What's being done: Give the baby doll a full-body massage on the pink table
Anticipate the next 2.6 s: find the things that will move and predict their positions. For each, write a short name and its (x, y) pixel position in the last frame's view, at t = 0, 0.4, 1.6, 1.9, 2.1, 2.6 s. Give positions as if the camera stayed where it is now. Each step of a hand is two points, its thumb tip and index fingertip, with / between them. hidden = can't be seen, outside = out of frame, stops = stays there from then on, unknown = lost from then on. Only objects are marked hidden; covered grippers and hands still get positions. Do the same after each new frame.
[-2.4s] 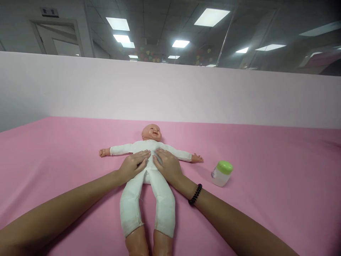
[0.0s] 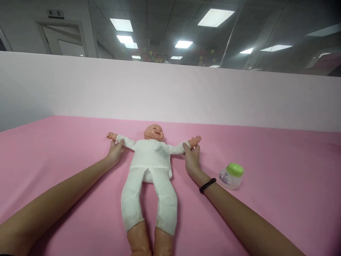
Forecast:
left hand: (124, 139)/(122, 138) (129, 141)/(127, 138) (137, 151)/(140, 146) (124, 139)/(122, 138) (134, 147)/(134, 140) (126, 140)/(123, 139)
right hand: (182, 143)/(189, 136) (180, 143)/(185, 137) (168, 154)/(163, 149) unknown

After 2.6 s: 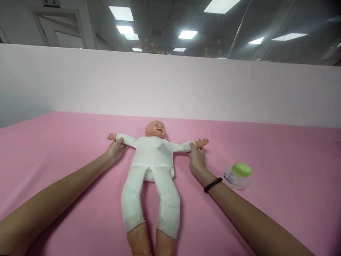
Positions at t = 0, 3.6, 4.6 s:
left hand: (126, 137)/(123, 135) (133, 128)/(130, 128) (128, 134)/(128, 130)
right hand: (191, 142)/(199, 139) (180, 132)/(180, 130) (186, 138)/(186, 132)

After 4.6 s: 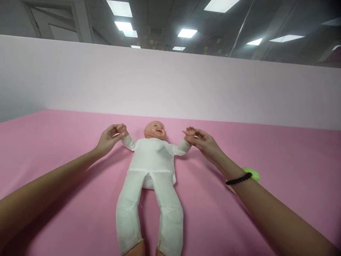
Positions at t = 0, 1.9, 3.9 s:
baby doll in white onesie: (152, 168) (151, 168) (153, 183)
left hand: (125, 136)/(124, 131) (134, 131)/(129, 132) (152, 202)/(128, 184)
right hand: (188, 141)/(188, 135) (178, 136)/(180, 138) unknown

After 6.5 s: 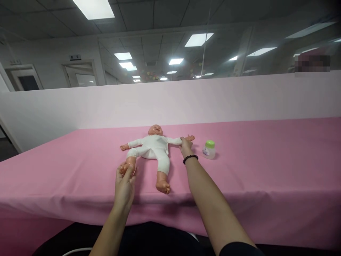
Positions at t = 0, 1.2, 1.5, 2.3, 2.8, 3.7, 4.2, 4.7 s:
left hand: (132, 163)/(127, 163) (125, 166)/(117, 164) (144, 144)/(142, 141) (146, 146)/(142, 145) (132, 166)/(125, 165) (134, 158)/(129, 157) (142, 154)/(138, 153) (139, 152)/(136, 150)

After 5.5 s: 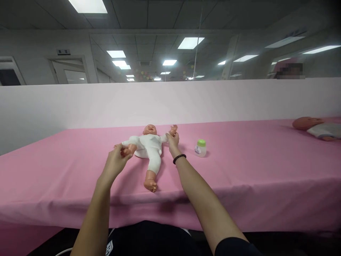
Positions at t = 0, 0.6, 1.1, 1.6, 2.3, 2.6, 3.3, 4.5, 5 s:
left hand: (132, 155)/(128, 154) (131, 180)/(127, 180) unknown
right hand: (164, 134)/(167, 130) (174, 137)/(180, 136) unknown

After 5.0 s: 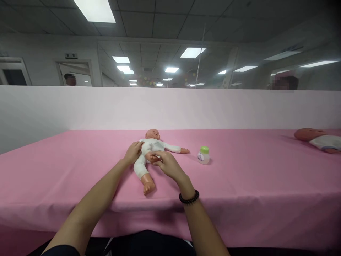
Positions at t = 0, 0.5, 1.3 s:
left hand: (141, 148)/(143, 144) (127, 141)/(126, 142) unknown
right hand: (158, 162)/(150, 160) (176, 184)/(168, 175) (177, 182)/(168, 176)

